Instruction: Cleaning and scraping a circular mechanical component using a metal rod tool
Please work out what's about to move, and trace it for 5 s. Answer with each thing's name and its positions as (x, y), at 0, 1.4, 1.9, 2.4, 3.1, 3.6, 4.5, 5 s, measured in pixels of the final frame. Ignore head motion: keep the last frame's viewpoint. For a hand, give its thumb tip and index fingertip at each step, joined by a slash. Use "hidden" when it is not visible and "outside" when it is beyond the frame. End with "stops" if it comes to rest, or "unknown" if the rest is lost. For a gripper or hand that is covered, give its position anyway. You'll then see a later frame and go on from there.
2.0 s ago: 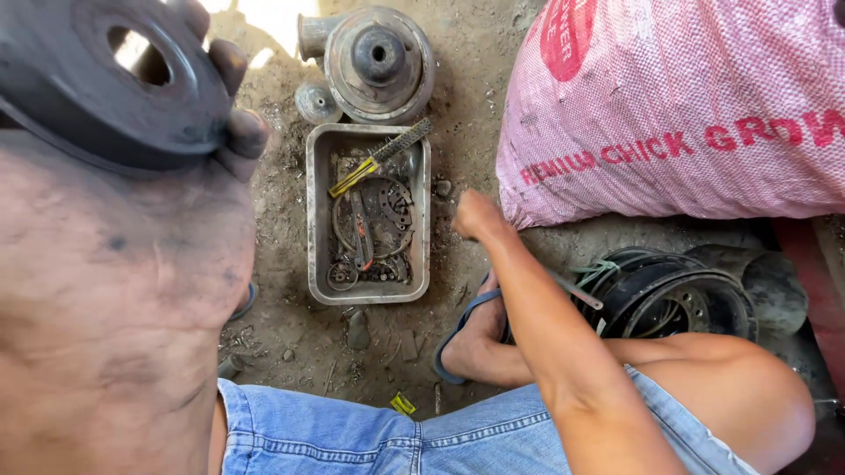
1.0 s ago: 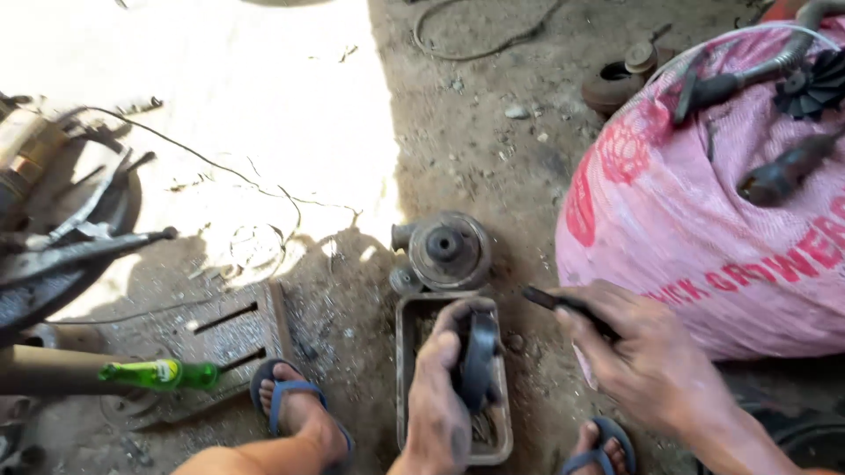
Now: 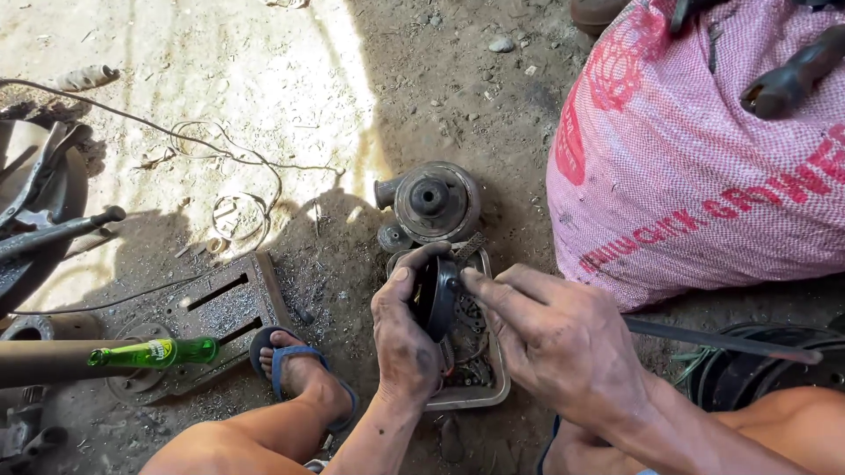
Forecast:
long thin hacksaw blade: (636, 326) (630, 329) (629, 339) (626, 328) (618, 334) (620, 327) (615, 333) (613, 329)
right hand: (490, 309)/(461, 274) (479, 307)/(453, 273) (475, 320)/(449, 288) (478, 306)/(452, 274) (476, 312)/(448, 282) (474, 309)/(449, 277) (466, 317)/(441, 291) (467, 316)/(441, 285)

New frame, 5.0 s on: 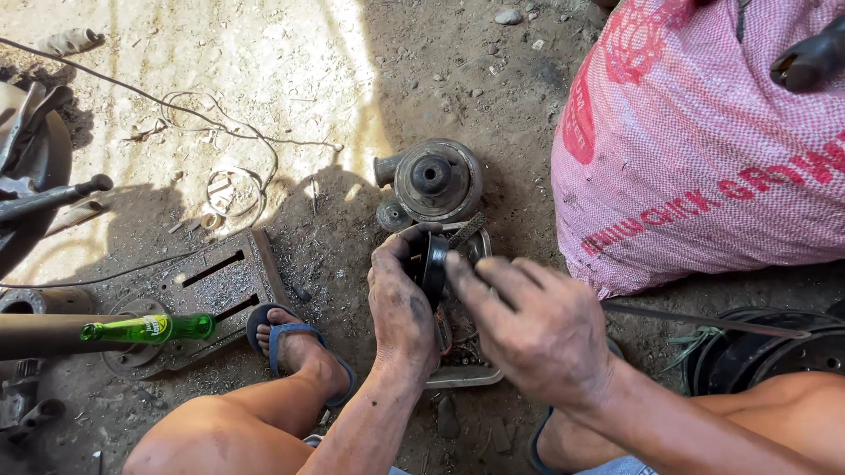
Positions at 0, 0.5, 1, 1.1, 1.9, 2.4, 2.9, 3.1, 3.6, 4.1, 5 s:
long thin hacksaw blade: (627, 309) (637, 298) (621, 291) (622, 297) (632, 298) (641, 311) (642, 311) (641, 315) (640, 303) (644, 312) (633, 311)
right hand: (473, 293)/(447, 260) (489, 271)/(461, 242) (482, 274)/(453, 247) (481, 279)/(452, 253) (483, 278)/(457, 248) (478, 279)/(455, 244) (477, 282)/(455, 248) (470, 280)/(455, 253) (469, 274)/(452, 248) (470, 294)/(450, 253) (464, 290)/(447, 256)

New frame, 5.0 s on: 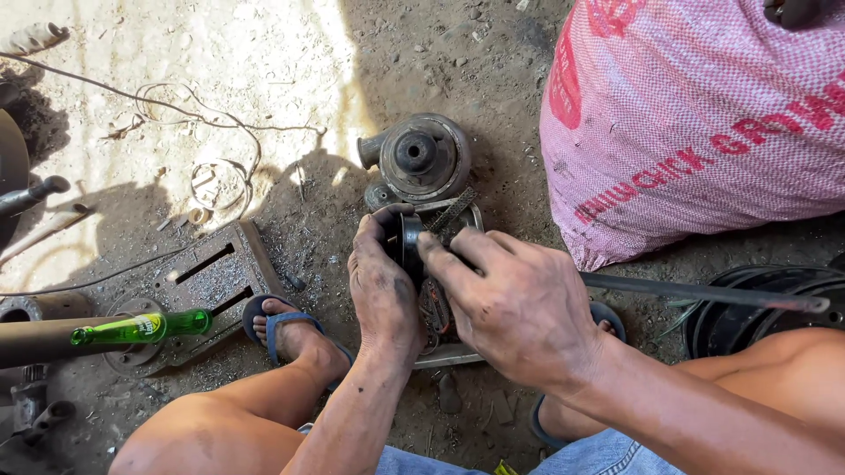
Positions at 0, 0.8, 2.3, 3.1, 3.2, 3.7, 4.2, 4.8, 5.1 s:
long thin hacksaw blade: (618, 282) (616, 285) (631, 279) (641, 257) (637, 247) (622, 251) (600, 267) (599, 262) (597, 276)
left hand: (386, 232)/(408, 210) (399, 234)/(407, 209) (390, 233)/(408, 209) (366, 221)/(416, 204) (363, 221)/(413, 202) (390, 218)/(424, 185) (362, 220)/(418, 202) (358, 217)/(413, 201) (356, 221)/(415, 208)
right hand: (442, 272)/(422, 238) (441, 273)/(422, 232) (439, 268)/(422, 239) (449, 281)/(423, 251) (454, 264)/(429, 238) (464, 228)/(442, 208) (451, 250)/(428, 226) (453, 254)/(423, 226) (447, 265)/(422, 240)

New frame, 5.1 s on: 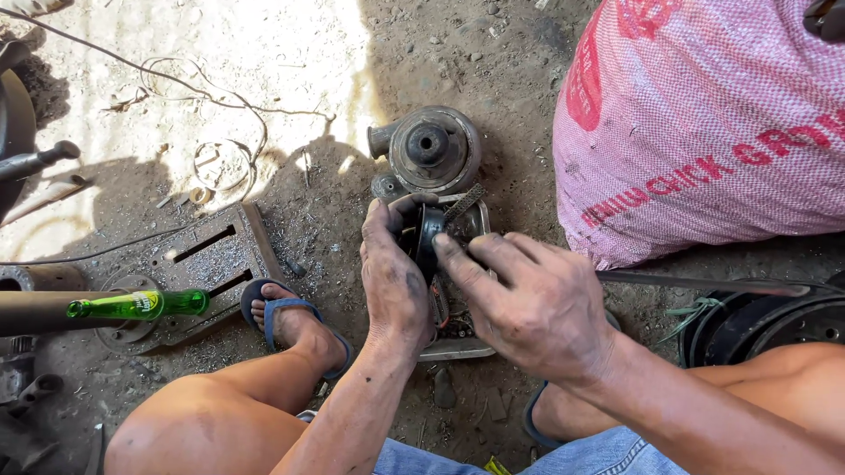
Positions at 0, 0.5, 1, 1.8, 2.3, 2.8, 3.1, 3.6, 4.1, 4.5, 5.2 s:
long thin hacksaw blade: (621, 277) (619, 265) (622, 281) (627, 273) (623, 265) (620, 271) (624, 268) (653, 283) (652, 278) (656, 275) (664, 284)
left hand: (373, 208)/(432, 199) (377, 208)/(432, 198) (374, 205)/(431, 197) (374, 202)/(432, 197) (376, 203)/(430, 193) (373, 203)/(430, 194) (379, 206)/(434, 195) (391, 208)/(438, 196) (383, 205)/(437, 198) stops
right hand: (467, 258)/(444, 231) (472, 242)/(450, 218) (467, 259)/(439, 231) (476, 264)/(445, 235) (478, 246)/(449, 215) (480, 251)/(452, 223) (472, 247)/(452, 220) (471, 252)/(454, 218) (469, 256)/(450, 220) (471, 255)/(455, 222) (471, 269)/(449, 233)

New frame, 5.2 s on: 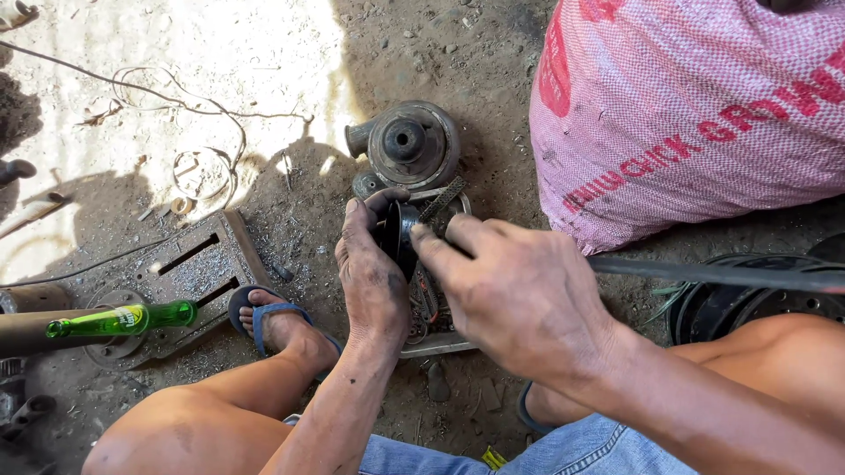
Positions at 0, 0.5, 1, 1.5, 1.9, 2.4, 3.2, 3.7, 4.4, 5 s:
long thin hacksaw blade: (631, 267) (612, 263) (615, 289) (613, 271) (606, 271) (597, 276) (595, 263) (592, 265) (601, 257) (601, 246)
left hand: (350, 205)/(403, 194) (349, 207)/(405, 198) (344, 204)/(398, 194) (346, 200)/(398, 192) (349, 201)/(402, 193) (342, 204)/(397, 191) (346, 208)/(401, 201) (345, 209)/(400, 201) (345, 206)/(402, 204) (384, 195)/(410, 186)
right hand: (441, 263)/(417, 228) (438, 252)/(413, 215) (434, 275)/(407, 229) (435, 262)/(409, 220) (436, 254)/(411, 220) (437, 262)/(404, 231) (434, 255)/(406, 227) (434, 259)/(406, 232) (440, 253)/(408, 227) (463, 211)/(440, 185)

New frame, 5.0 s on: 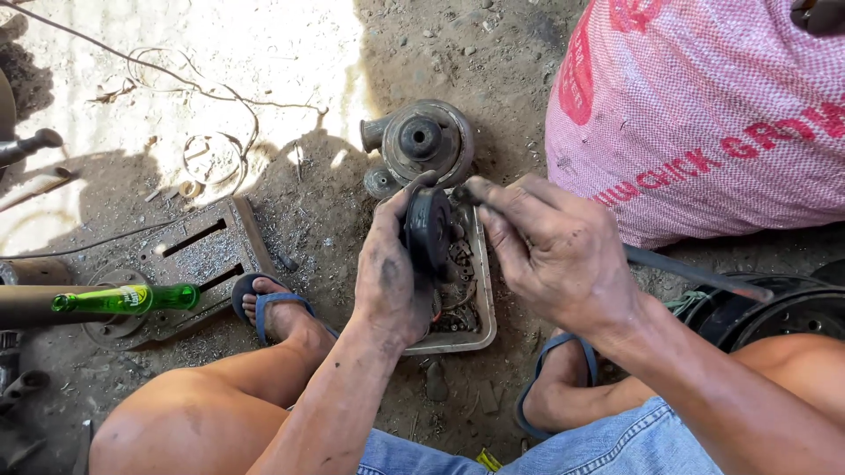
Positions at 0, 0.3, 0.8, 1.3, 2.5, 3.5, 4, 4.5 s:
long thin hacksaw blade: (627, 252) (619, 253) (616, 259) (611, 266) (613, 266) (628, 257) (630, 258) (626, 264)
left hand: (407, 189)/(433, 182) (380, 187)/(443, 187) (366, 192)/(435, 187) stops
right hand: (490, 210)/(469, 182) (473, 226)/(451, 199) (467, 231)/(449, 210) (464, 247)/(439, 221) (474, 241)/(448, 214) (474, 227)/(459, 207) (479, 231)/(459, 211) (475, 243)/(453, 218)

